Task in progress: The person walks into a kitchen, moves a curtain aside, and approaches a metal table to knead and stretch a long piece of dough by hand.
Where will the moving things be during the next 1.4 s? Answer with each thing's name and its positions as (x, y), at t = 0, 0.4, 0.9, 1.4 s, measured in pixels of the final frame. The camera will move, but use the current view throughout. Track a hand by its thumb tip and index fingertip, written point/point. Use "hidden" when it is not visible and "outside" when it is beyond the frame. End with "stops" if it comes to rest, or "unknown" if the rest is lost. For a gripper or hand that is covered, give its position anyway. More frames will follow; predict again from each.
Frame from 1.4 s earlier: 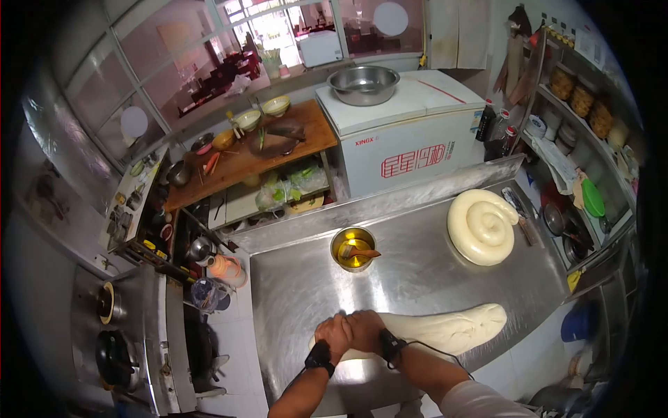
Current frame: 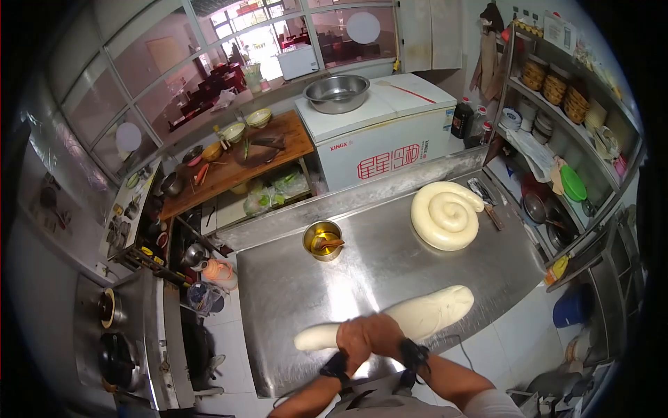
long piece of dough: (388, 323) (385, 308) (390, 316) (389, 309)
left hand: (364, 331)/(363, 327) (366, 302)/(363, 298) (371, 309)/(368, 311) (386, 303)/(383, 300)
right hand: (361, 339)/(364, 335) (362, 312)/(360, 305) (372, 316)/(378, 313) (381, 308)/(380, 303)

